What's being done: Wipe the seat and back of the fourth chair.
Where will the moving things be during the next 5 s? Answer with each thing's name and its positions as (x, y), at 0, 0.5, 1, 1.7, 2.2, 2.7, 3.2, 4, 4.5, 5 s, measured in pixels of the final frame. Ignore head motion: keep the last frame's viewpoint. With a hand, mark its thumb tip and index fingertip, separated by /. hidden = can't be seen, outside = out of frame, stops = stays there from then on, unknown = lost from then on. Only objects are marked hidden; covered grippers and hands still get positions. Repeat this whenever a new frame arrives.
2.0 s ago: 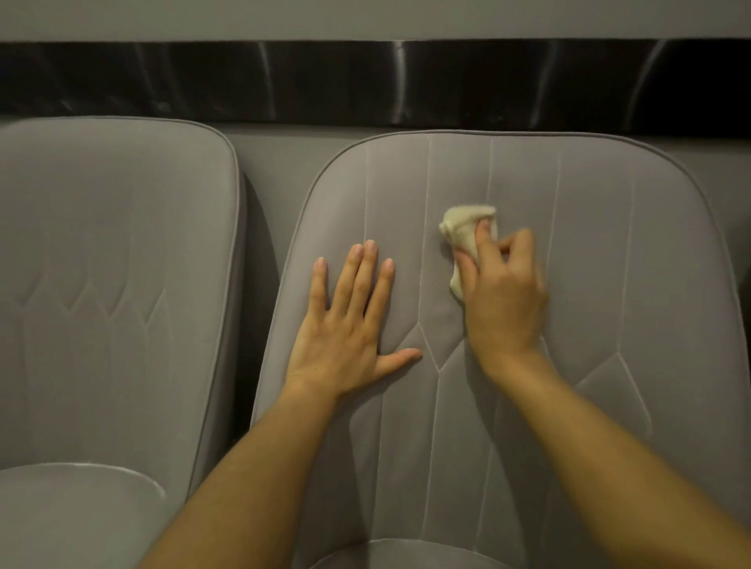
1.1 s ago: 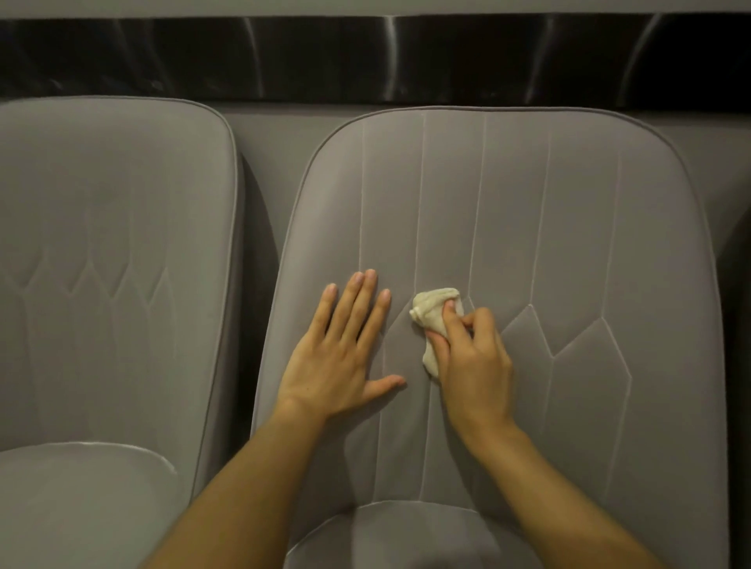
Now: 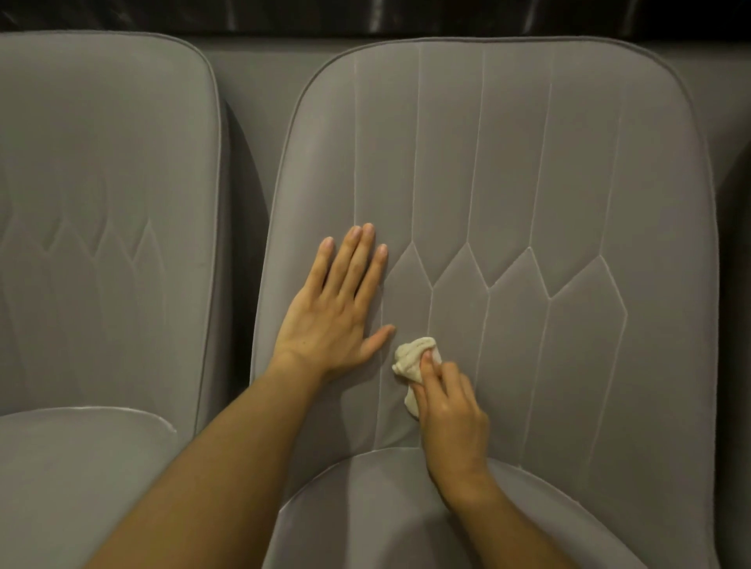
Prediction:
small pale yellow cleaning cloth: (414, 360) (479, 252) (483, 293) (516, 186) (496, 227) (501, 189) (549, 55) (505, 225) (515, 228) (519, 233)
left hand: (397, 316)/(378, 234) (428, 387)/(408, 304) (427, 390)/(406, 300) (479, 302)/(437, 174) (485, 287)/(435, 167) (518, 256)/(470, 128) (517, 263)/(471, 129) (506, 269)/(468, 139) (494, 294)/(454, 170) (475, 338)/(440, 217)
right hand: (415, 398)/(427, 355) (478, 275)/(497, 246) (492, 317)/(504, 285) (511, 202)/(530, 175) (497, 244)/(505, 219) (501, 213)/(512, 187) (547, 65)/(563, 47) (509, 245)/(524, 221) (523, 250)/(537, 224) (521, 256)/(537, 231)

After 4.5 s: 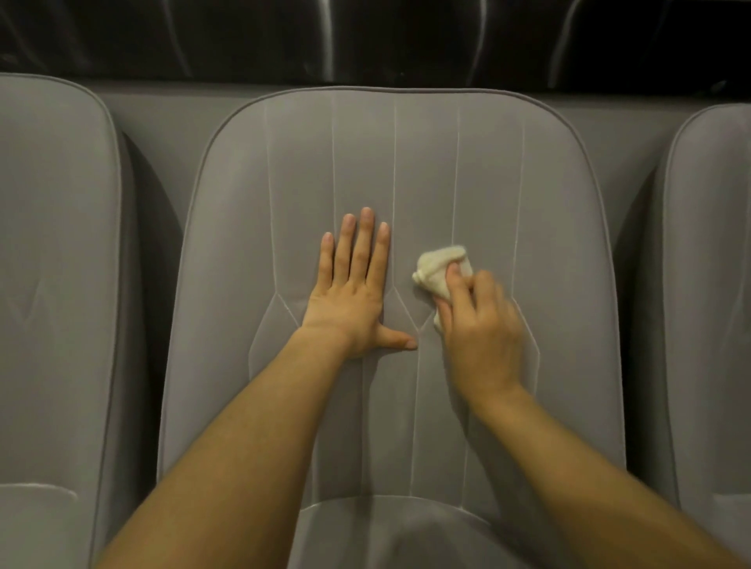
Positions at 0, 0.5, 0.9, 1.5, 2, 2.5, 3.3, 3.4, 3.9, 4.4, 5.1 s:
small pale yellow cleaning cloth: (439, 270) (442, 276) (418, 357) (408, 408) (419, 418) (447, 426) (471, 299) (485, 194) (454, 235) (499, 190) (479, 287)
left hand: (423, 337)/(371, 218) (407, 382)/(361, 265) (391, 409)/(359, 291) (388, 416)/(356, 302) (381, 429)/(361, 304) (391, 444)/(394, 326) (411, 398)/(422, 263) (433, 339)/(420, 200) (439, 318)/(416, 179) (479, 301)/(452, 159) (471, 359)/(455, 228)
right hand: (446, 293)/(459, 266) (445, 298)/(460, 273) (423, 373)/(436, 347) (413, 429)/(420, 400) (420, 438)/(426, 412) (453, 468)/(461, 418) (472, 327)/(478, 296) (482, 213)/(493, 191) (453, 249)/(464, 236) (497, 210)/(509, 194) (481, 317)/(499, 289)

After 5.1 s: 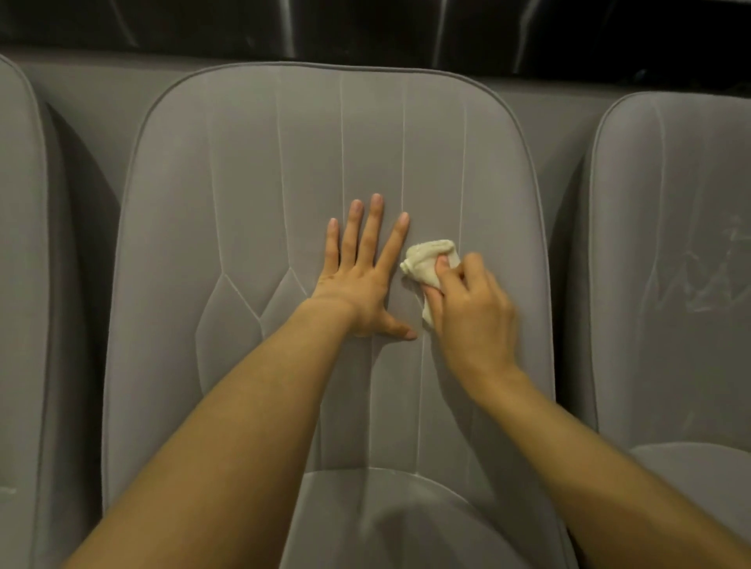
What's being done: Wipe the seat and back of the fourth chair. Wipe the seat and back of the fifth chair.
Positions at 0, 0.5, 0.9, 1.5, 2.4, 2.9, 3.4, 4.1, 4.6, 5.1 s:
small pale yellow cleaning cloth: (427, 264) (417, 326) (455, 268) (466, 277) (430, 453) (501, 421) outside outside outside outside
left hand: (421, 333)/(401, 206) (407, 370)/(388, 244) (397, 401)/(378, 279) (387, 413)/(375, 290) (371, 419)/(368, 307) (407, 438)/(407, 330) (602, 413)/(558, 296) outside outside outside
right hand: (429, 293)/(445, 265) (433, 353)/(442, 322) (460, 289)/(475, 265) (470, 304)/(486, 280) (442, 469)/(450, 447) (519, 453)/(520, 427) outside outside outside outside

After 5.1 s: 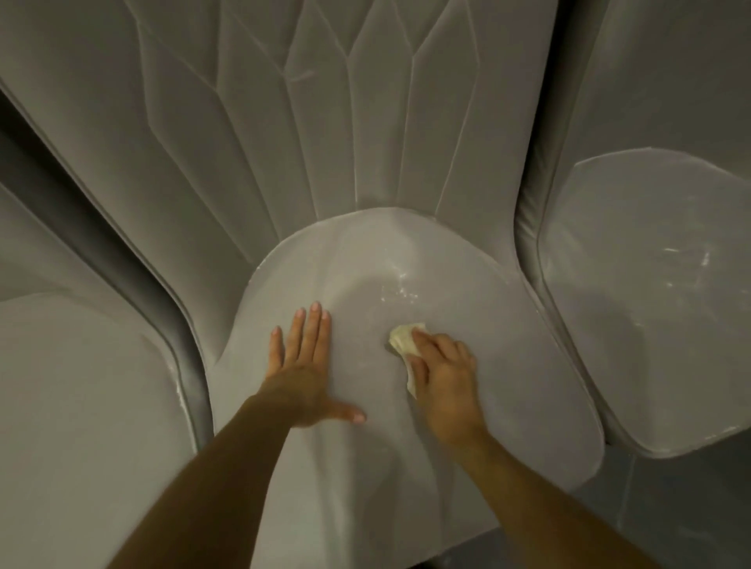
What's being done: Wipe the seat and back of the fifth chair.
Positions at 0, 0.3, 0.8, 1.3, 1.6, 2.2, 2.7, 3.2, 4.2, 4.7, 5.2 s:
small pale yellow cleaning cloth: (406, 343) (466, 282) (388, 298) (416, 231) (356, 282) (477, 279) (468, 262) (379, 242) (317, 372) (338, 244) (336, 298)
left hand: (365, 414)/(322, 310) (362, 397)/(309, 297) (364, 392)/(311, 291) (364, 376)/(308, 280) (363, 376)/(307, 280) (398, 386)/(349, 286) (368, 377)/(310, 286) (324, 366)/(273, 313) (339, 438)/(257, 353) (354, 437)/(273, 355) (354, 436)/(273, 352)
right hand: (412, 353)/(412, 337) (473, 287)/(479, 279) (398, 305)/(387, 293) (422, 231)/(429, 229) (374, 297)/(362, 276) (480, 291)/(483, 281) (473, 274)/(478, 263) (386, 250)/(388, 239) (345, 383)/(318, 370) (343, 241)/(338, 222) (354, 306)/(339, 296)

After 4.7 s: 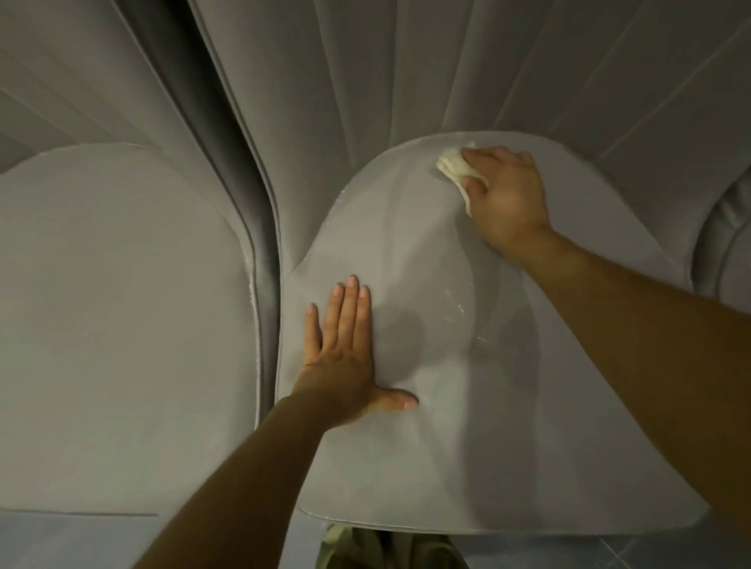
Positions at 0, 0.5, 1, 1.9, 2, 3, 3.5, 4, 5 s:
small pale yellow cleaning cloth: (458, 169) (441, 236) (411, 325) (586, 349) (674, 350) (674, 463) (527, 376) (692, 392) (473, 393)
left hand: (427, 399)/(355, 280) (430, 401)/(358, 279) (433, 402)/(361, 282) (494, 465)/(431, 329) (518, 461)/(445, 336) (493, 499)/(446, 350) (432, 498)/(366, 362) (413, 510)/(358, 375) (381, 523)/(321, 388)
right hand: (467, 168)/(465, 141) (461, 252)/(444, 234) (429, 344)/(413, 316) (593, 373)/(595, 339) (681, 372)/(689, 343) (683, 488)/(684, 455) (537, 398)/(534, 373) (705, 409)/(710, 381) (474, 422)/(483, 393)

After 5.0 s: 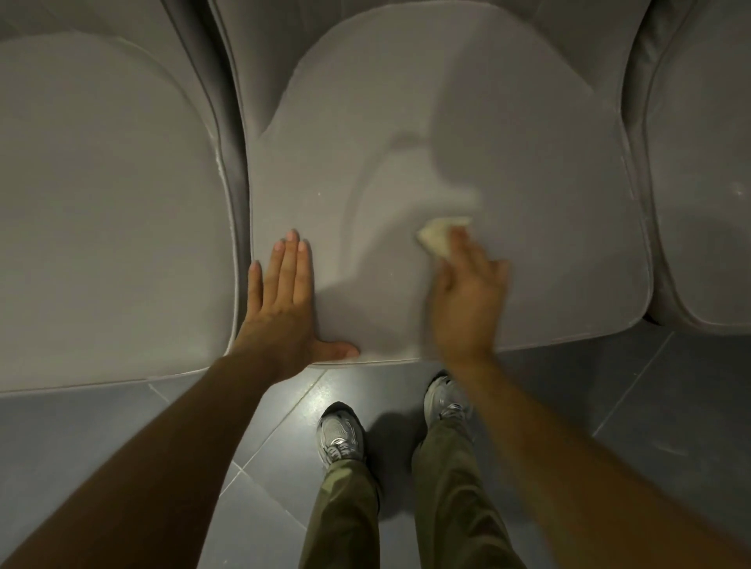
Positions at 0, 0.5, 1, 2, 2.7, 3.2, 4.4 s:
small pale yellow cleaning cloth: (442, 236) (454, 244) (364, 145) (273, 319) (408, 260) (634, 266) (551, 262)
left hand: (366, 350)/(299, 241) (337, 358)/(268, 247) (313, 350)/(254, 258) (276, 392)/(225, 292) (348, 367)/(288, 262) (470, 348)/(416, 251) (436, 363)/(369, 261)
right hand: (445, 262)/(451, 235) (452, 267)/(462, 245) (371, 153)/(375, 132) (280, 344)/(281, 312) (412, 278)/(425, 253) (629, 286)/(644, 268) (556, 278)/(557, 259)

